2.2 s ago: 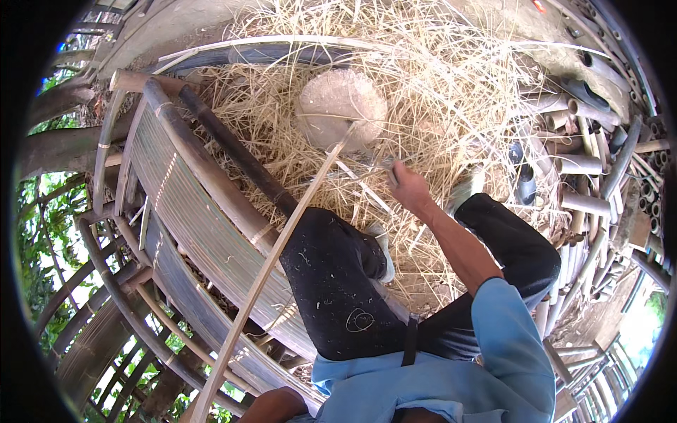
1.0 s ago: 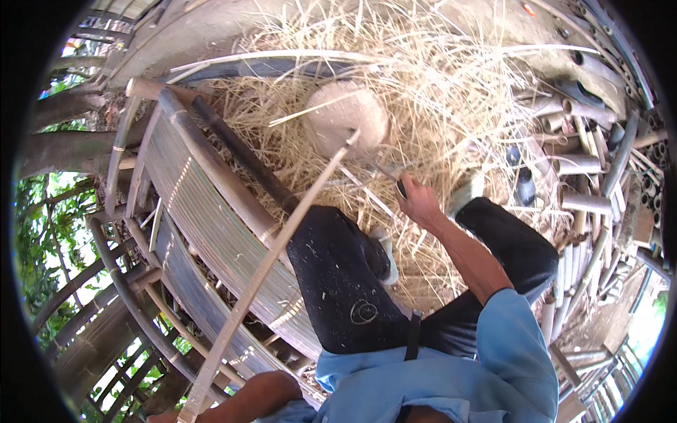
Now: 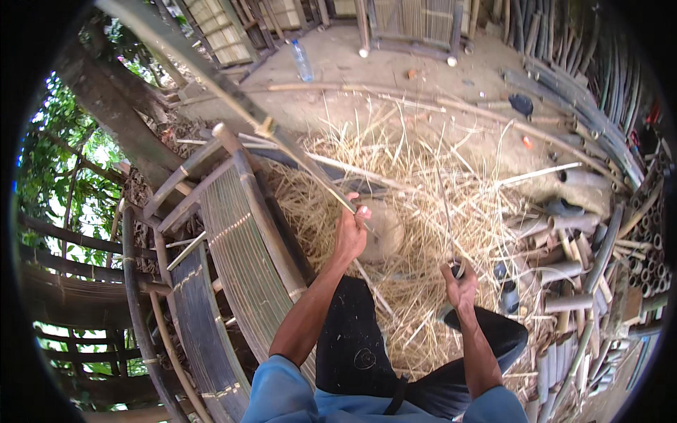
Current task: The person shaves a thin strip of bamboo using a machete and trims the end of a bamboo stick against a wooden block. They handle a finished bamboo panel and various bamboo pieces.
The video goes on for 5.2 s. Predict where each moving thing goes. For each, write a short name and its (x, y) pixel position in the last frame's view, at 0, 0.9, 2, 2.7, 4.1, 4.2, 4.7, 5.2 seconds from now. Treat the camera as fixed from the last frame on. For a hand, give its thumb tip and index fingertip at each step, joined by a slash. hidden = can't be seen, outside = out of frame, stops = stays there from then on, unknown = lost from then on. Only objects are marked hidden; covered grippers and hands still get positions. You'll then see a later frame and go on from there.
machete with black handle: (450, 233) (391, 245) (463, 177) (436, 226) (417, 251) (378, 309) (416, 251) (471, 176)
long thin bamboo strip: (277, 135) (361, 189) (423, 216) (409, 255) (418, 254) (408, 241) (420, 250) (401, 282)
left hand: (371, 207)/(364, 190) (352, 280)/(353, 259) (335, 361)/(338, 351) (311, 397)/(309, 395) (355, 370)/(362, 359) (348, 371)/(355, 361) (344, 377)/(350, 370) (318, 418)/(322, 415)
right hand: (451, 266)/(460, 260) (409, 284)/(430, 277) (456, 234)/(464, 229) (459, 258)/(467, 258) (421, 293)/(443, 283) (404, 327)/(426, 297) (418, 289)/(443, 285) (493, 211)/(514, 216)

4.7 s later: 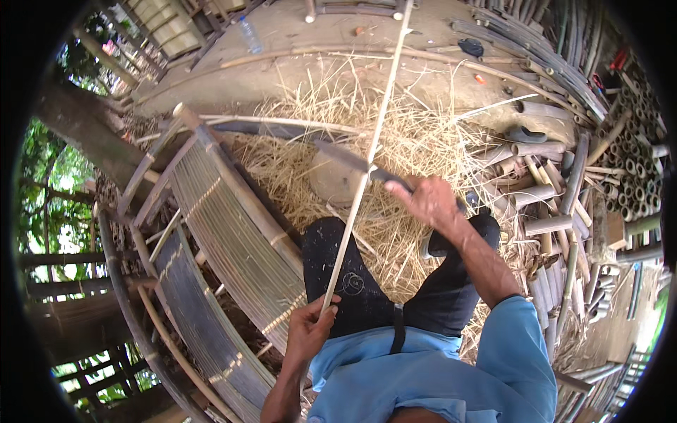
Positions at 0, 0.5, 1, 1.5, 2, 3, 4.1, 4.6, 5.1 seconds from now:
machete with black handle: (367, 168) (407, 98) (367, 200) (335, 259) (340, 220) (363, 199) (341, 235) (373, 166) (427, 98)
long thin bamboo strip: (369, 164) (359, 199) (367, 144) (356, 156) (360, 160) (357, 172) (351, 184) (363, 186) (379, 198)
left hand: (329, 311)/(333, 303) (317, 364)/(320, 361) (340, 281)/(339, 263) (336, 297)/(338, 284) (329, 318)/(330, 307) (322, 303)/(319, 293) (333, 289)/(338, 278) (325, 315)/(328, 299) (316, 353)/(322, 342)
right hand: (377, 201)/(402, 199) (434, 124)/(457, 129) (378, 221)/(400, 214) (365, 235)/(386, 220) (372, 215)/(391, 198) (369, 221)/(394, 213) (360, 262)/(387, 253) (382, 199)/(399, 195) (449, 130)/(443, 116)

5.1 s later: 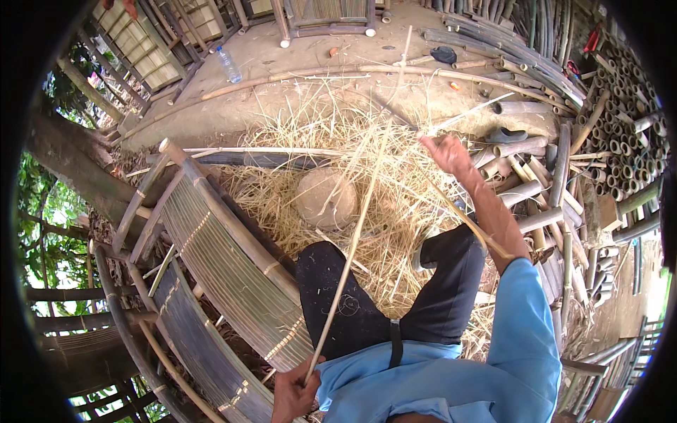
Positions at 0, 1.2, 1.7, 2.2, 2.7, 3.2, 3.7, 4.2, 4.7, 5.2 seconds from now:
machete with black handle: (400, 117) (314, 246) (307, 254) (293, 241) (294, 236) (305, 230) (333, 228) (332, 226) (293, 231) (292, 244)
long thin bamboo strip: (361, 222) (247, 310) (239, 300) (258, 269) (272, 256) (277, 251) (281, 250) (280, 241) (283, 249) (285, 256)
left hand: (315, 376)/(320, 365) (148, 392)/(169, 369) (152, 410)/(166, 373) (179, 367)/(203, 332) (170, 363)/(205, 340) (158, 356)/(198, 341) (147, 321)/(175, 329) (148, 323)/(186, 305) (187, 347)/(216, 339) (175, 364)/(201, 343)
right hand: (424, 146)/(416, 134) (348, 276)/(344, 266) (342, 286)/(332, 265) (327, 269)/(335, 243) (320, 262)/(329, 253) (328, 257)/(335, 249) (347, 240)/(350, 234) (345, 240)/(354, 235) (322, 261)/(332, 254) (330, 256)/(336, 247)

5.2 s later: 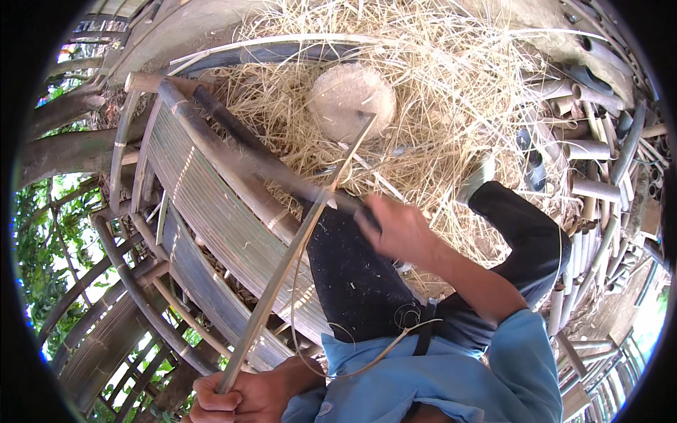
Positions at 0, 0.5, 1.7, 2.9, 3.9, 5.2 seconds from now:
machete with black handle: (312, 191) (385, 152) (316, 237) (371, 145) (325, 172) (307, 188)
long thin bamboo strip: (296, 245) (296, 229) (292, 266) (276, 264) (294, 273) (298, 257)
right hand: (367, 211)/(377, 198) (402, 160)/(409, 152) (363, 242)/(378, 235) (389, 178)/(403, 167) (369, 213)/(381, 201) (358, 217)/(372, 206)

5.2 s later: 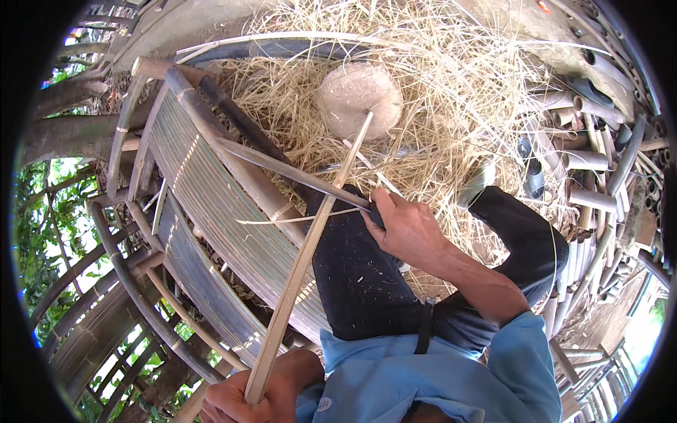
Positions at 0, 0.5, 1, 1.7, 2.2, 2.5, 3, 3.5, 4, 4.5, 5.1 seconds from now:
machete with black handle: (315, 183) (324, 198) (372, 172) (432, 153) (479, 120) (475, 85) (385, 132) (383, 115) (367, 115) (375, 122) (313, 106)
long thin bamboo strip: (308, 250) (297, 246) (292, 235) (246, 218) (255, 214) (285, 214) (288, 209) (302, 214) (303, 217) (303, 218) (196, 238)
right hand: (365, 215)/(379, 204) (376, 222)/(387, 211) (404, 196)/(408, 178) (446, 171)/(457, 162) (491, 143)/(497, 140) (474, 124)/(478, 119) (398, 155)/(407, 146) (394, 140)/(404, 133) (387, 142)/(400, 133) (387, 144)/(397, 141) (348, 172)/(368, 140)

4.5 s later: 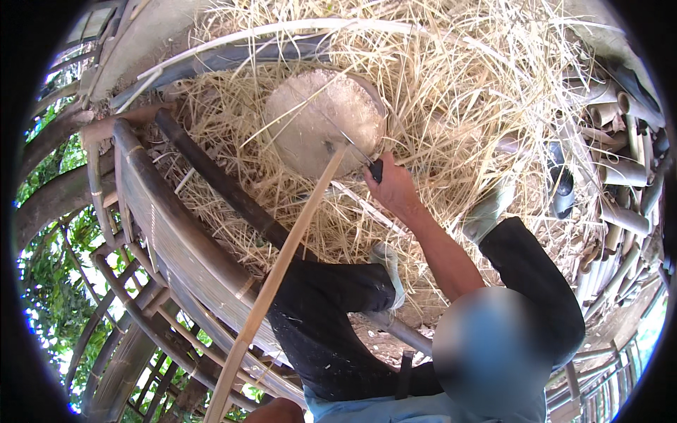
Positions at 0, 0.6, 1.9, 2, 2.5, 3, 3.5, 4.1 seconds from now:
machete with black handle: (349, 141) (197, 244) (333, 180) (360, 166) (382, 145) (325, 180) (310, 191) (258, 210)
long thin bamboo strip: (276, 273) (162, 375) (176, 355) (166, 327) (202, 319) (223, 332) (236, 324) (238, 338)
right hand: (367, 170)/(382, 163) (270, 308)/(276, 287) (428, 244)/(453, 238) (432, 239)/(458, 227) (426, 230)/(452, 216) (399, 245)/(414, 234) (389, 260)/(408, 248) (335, 271)/(334, 246)

